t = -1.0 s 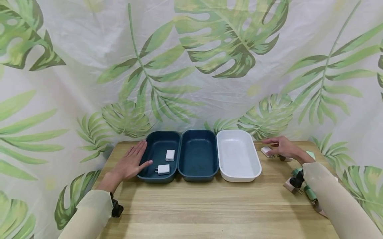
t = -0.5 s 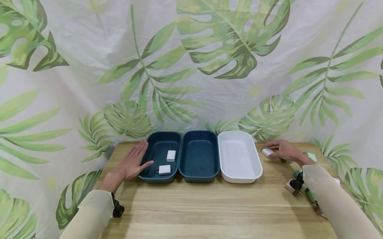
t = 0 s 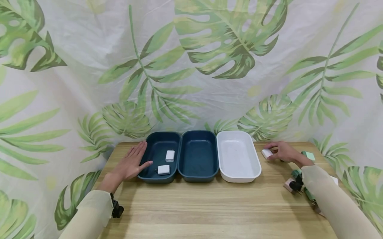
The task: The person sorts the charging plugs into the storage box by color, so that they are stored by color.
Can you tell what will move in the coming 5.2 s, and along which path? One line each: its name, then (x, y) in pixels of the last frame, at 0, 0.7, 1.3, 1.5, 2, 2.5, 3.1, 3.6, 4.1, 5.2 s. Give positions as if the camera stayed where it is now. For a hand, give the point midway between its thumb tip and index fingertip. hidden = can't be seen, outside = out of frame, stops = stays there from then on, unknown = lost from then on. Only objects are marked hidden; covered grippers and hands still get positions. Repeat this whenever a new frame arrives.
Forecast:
white charging plug: (267, 153) (267, 157) (268, 155) (269, 154) (267, 147) (261, 143) (248, 142) (233, 144) (223, 146) (206, 149)
right hand: (257, 153) (256, 157) (256, 155) (257, 153) (256, 147) (251, 143) (238, 143) (224, 144) (214, 146) (197, 149)

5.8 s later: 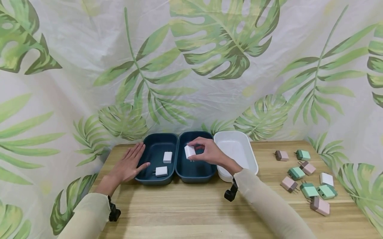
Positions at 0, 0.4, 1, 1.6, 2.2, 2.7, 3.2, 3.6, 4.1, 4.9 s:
white charging plug: (190, 152) (184, 155) (175, 156) (171, 157) (169, 158) (170, 163) stops
right hand: (181, 151) (174, 154) (166, 156) (161, 156) (160, 157) (161, 156) (165, 155) (170, 156) (181, 157) (207, 158)

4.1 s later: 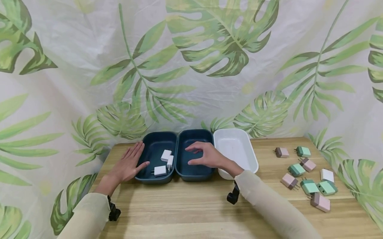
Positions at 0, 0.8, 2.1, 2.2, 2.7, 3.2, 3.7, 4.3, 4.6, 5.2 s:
right hand: (180, 156) (206, 157) (250, 157) (253, 157) (269, 156) (288, 159) (301, 164) (311, 171) (314, 175) (314, 176)

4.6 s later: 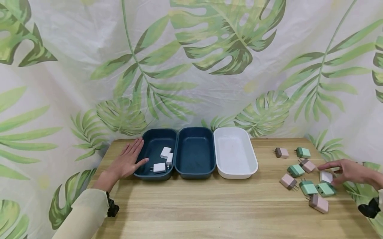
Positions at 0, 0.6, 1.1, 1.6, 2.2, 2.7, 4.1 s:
white charging plug: (326, 177) (326, 177) (327, 178) (326, 177) (323, 171) (317, 162) (276, 149)
right hand: (314, 176) (313, 178) (315, 178) (314, 177) (312, 170) (305, 161) (265, 149)

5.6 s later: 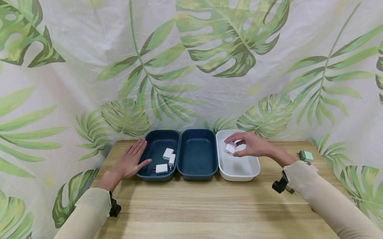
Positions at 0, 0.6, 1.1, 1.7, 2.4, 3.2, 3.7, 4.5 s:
white charging plug: (230, 148) (214, 148) (202, 147) (187, 148) (173, 150) (164, 152) (162, 153) (157, 161)
right hand: (222, 149) (206, 148) (194, 148) (179, 148) (165, 150) (157, 151) (155, 150) (157, 148)

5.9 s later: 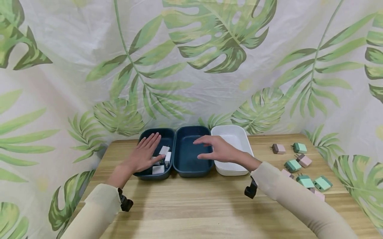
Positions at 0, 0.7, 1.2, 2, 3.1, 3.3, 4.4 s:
right hand: (189, 150) (213, 157) (232, 159) (256, 163) (273, 173) (273, 175) (270, 179)

